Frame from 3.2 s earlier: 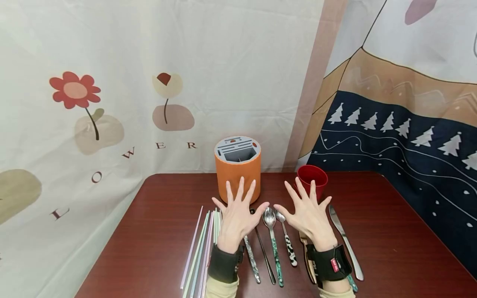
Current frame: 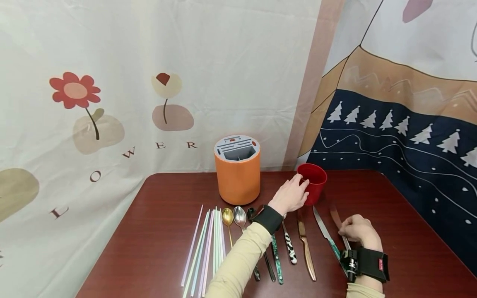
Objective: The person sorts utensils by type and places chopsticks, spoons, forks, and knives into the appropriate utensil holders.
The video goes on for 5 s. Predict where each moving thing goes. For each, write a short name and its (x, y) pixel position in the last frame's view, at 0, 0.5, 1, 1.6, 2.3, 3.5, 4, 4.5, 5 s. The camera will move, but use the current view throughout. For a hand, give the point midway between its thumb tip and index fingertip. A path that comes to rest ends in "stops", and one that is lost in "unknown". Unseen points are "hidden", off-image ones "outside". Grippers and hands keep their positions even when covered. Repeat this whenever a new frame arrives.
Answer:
silver table knife: (344, 238) (362, 194) (351, 183) (328, 176) stops
knife with green patterned handle: (331, 241) (331, 241) (331, 241) (331, 241) (331, 241) (331, 241) (329, 244) (330, 235) (340, 222)
right hand: (345, 233) (360, 199) (346, 181) (327, 177) (331, 180) (331, 237) (328, 238) (333, 234) (341, 216)

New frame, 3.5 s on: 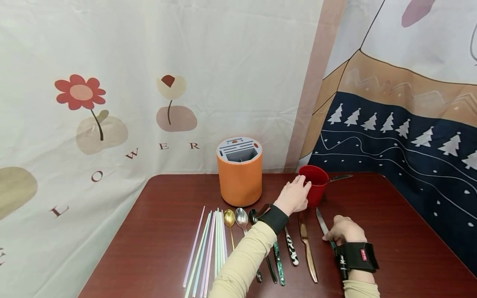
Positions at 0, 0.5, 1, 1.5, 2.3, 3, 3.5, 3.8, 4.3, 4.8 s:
knife with green patterned handle: (332, 242) (330, 242) (331, 234) (341, 221) (355, 184) (337, 182) (325, 180) stops
right hand: (332, 238) (330, 240) (334, 235) (343, 218) (360, 182) (341, 181) (327, 181) (327, 183) (327, 191) (321, 214)

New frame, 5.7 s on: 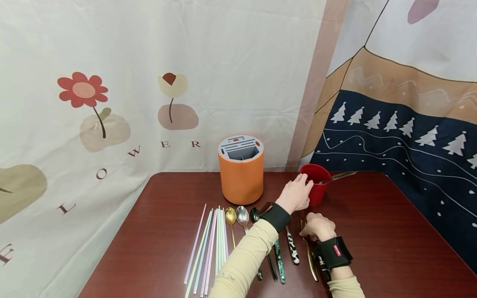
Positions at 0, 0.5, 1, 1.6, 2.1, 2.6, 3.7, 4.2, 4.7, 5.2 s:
gold table knife: (308, 244) (306, 242) (308, 242) (318, 232) (321, 220) (324, 210) (344, 185) (339, 183) (332, 184) (329, 184)
right hand: (307, 236) (307, 235) (310, 235) (322, 227) (325, 220) (329, 210) (348, 183) (342, 183) (335, 184) (332, 185)

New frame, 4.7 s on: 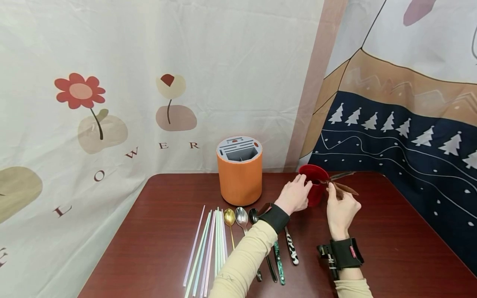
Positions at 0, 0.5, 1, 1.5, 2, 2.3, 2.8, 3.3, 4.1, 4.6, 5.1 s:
spoon with cow-print handle: (288, 237) (288, 237) (288, 237) (288, 237) (288, 237) (288, 237) (288, 237) (287, 236) (300, 198) (301, 157) (278, 140)
left hand: (312, 190) (312, 190) (312, 190) (311, 191) (299, 172) (275, 153) (241, 152) (241, 153) (242, 157) stops
right hand: (334, 185) (330, 186) (329, 186) (321, 192) (306, 204) (298, 215) (290, 231) (289, 234) (303, 193) (303, 156) (278, 139)

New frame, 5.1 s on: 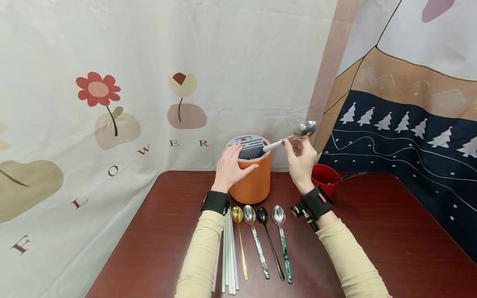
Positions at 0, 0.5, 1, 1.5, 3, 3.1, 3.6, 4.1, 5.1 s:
spoon with cow-print handle: (288, 139) (274, 143) (268, 151) (264, 153) hidden hidden hidden hidden hidden
spoon with green patterned handle: (284, 243) (284, 243) (284, 243) (284, 243) (284, 243) (284, 243) (283, 243) (282, 243) (278, 213)
right hand: (288, 138) (275, 141) (270, 146) (271, 153) (281, 228) (281, 231) (280, 233) (280, 234) (279, 204)

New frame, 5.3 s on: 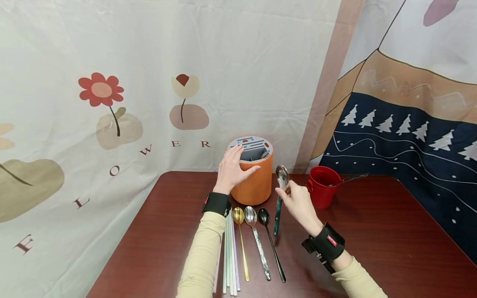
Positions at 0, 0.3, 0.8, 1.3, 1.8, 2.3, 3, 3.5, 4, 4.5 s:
spoon with green patterned handle: (279, 201) (286, 177) (294, 155) (296, 146) (286, 145) (272, 149) (259, 155) (254, 155) stops
right hand: (282, 193) (290, 170) (301, 148) (305, 139) (292, 137) (275, 144) (268, 153) (277, 165) (278, 177) (272, 198)

